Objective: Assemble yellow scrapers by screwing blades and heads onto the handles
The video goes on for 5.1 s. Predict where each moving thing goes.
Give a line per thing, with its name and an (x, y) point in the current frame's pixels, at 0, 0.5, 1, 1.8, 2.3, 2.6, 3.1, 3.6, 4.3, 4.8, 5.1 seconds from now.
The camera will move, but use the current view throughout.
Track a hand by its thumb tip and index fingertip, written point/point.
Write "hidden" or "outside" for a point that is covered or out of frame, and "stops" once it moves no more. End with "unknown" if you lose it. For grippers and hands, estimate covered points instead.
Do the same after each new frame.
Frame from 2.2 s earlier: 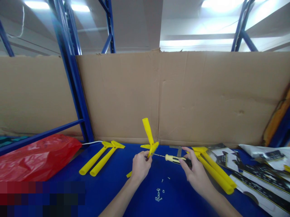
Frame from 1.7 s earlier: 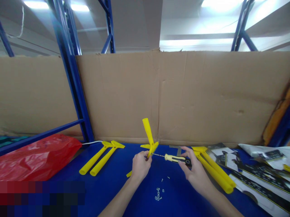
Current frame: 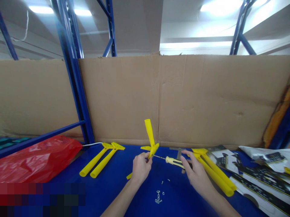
yellow scraper: (151, 139) (152, 139) (151, 139) (151, 139) (152, 138) (153, 137) (150, 132) (177, 154) (177, 161) (176, 162) (175, 164)
left hand: (149, 157)/(152, 159) (149, 157)/(152, 161) (149, 157)/(151, 161) (149, 156)/(152, 159) (148, 156)/(152, 159) (148, 155)/(151, 155) (147, 150)/(149, 147) (152, 153)/(156, 152) (157, 156)/(156, 153) (164, 195)/(166, 195) (164, 190)/(164, 188)
right hand: (181, 157)/(180, 153) (181, 159)/(180, 153) (180, 162)/(180, 157) (179, 162)/(178, 158) (177, 162)/(177, 164) (175, 165)/(173, 163) (180, 171)/(175, 166) (180, 161)/(179, 163) (177, 163)/(173, 156) (176, 165)/(172, 157) (175, 168)/(170, 160)

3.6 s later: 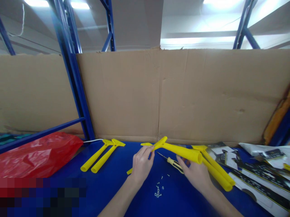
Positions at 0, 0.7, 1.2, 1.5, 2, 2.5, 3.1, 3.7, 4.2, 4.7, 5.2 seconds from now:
yellow scraper: (177, 150) (177, 157) (176, 157) (175, 160) (172, 170) (171, 173) (172, 172) (172, 172) (172, 170) (173, 170) (174, 155)
left hand: (152, 149)/(156, 148) (157, 152)/(156, 149) (163, 190)/(166, 189) (164, 184)/(164, 183) (156, 152)/(156, 153) (156, 152)/(159, 152) (153, 156)/(161, 150) (156, 155)/(161, 152) (156, 159)/(163, 150) (156, 161)/(163, 150) (156, 156)/(162, 152)
right hand: (180, 157)/(178, 159) (176, 159)/(173, 152) (175, 161)/(172, 153) (174, 164)/(170, 156) (171, 173)/(166, 165) (170, 176)/(165, 167) (170, 172)/(165, 166) (170, 171)/(165, 167) (171, 170)/(166, 167) (171, 168)/(167, 163) (180, 155)/(171, 162)

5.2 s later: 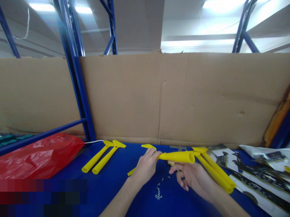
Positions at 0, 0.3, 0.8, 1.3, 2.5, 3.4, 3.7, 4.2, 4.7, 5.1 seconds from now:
yellow scraper: (174, 157) (164, 145) (157, 142) (165, 147) (165, 147) (161, 147) (156, 147) (144, 143) (142, 143) (141, 142)
yellow and black screwdriver: (172, 164) (172, 164) (172, 164) (172, 164) (172, 164) (172, 164) (172, 164) (176, 165) (176, 152) (173, 154)
small silver screw: (169, 177) (169, 177) (168, 174) (171, 164) (172, 164) hidden hidden hidden hidden hidden
left hand: (156, 157)/(163, 153) (158, 156)/(160, 154) (161, 156)/(160, 155) (170, 164)/(170, 163) (173, 165)/(173, 163) (174, 167)/(172, 164) (167, 161)/(165, 157) (153, 155)/(153, 151) (151, 154)/(151, 150) (151, 153)/(151, 150)
right hand: (180, 157)/(171, 164) (172, 170)/(167, 168) (171, 172)/(168, 177) (172, 163)/(171, 169) (173, 163)/(171, 168) (172, 161)/(177, 163) (176, 159)/(178, 159) (184, 171)/(178, 162) (183, 155)/(179, 150) (181, 157)/(177, 153)

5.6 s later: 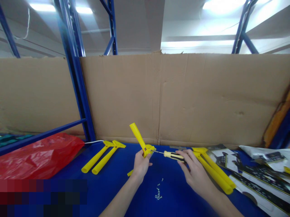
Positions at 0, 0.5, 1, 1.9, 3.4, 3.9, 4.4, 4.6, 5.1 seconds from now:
right hand: (180, 160)/(175, 152) (180, 162)/(178, 151) (180, 162)/(180, 149) (182, 158)/(183, 147) (180, 161)/(181, 148) stops

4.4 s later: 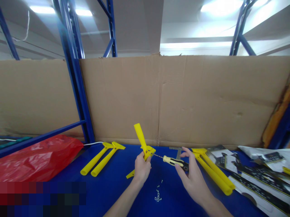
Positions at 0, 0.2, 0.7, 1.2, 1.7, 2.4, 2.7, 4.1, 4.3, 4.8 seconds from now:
right hand: (179, 162)/(181, 149) (178, 162)/(179, 150) (178, 161)/(179, 149) (181, 159)/(181, 149) (180, 158)/(179, 152) (179, 161)/(178, 152) (179, 161)/(177, 153) (174, 164)/(177, 169) (176, 161)/(178, 167) (174, 161)/(179, 160)

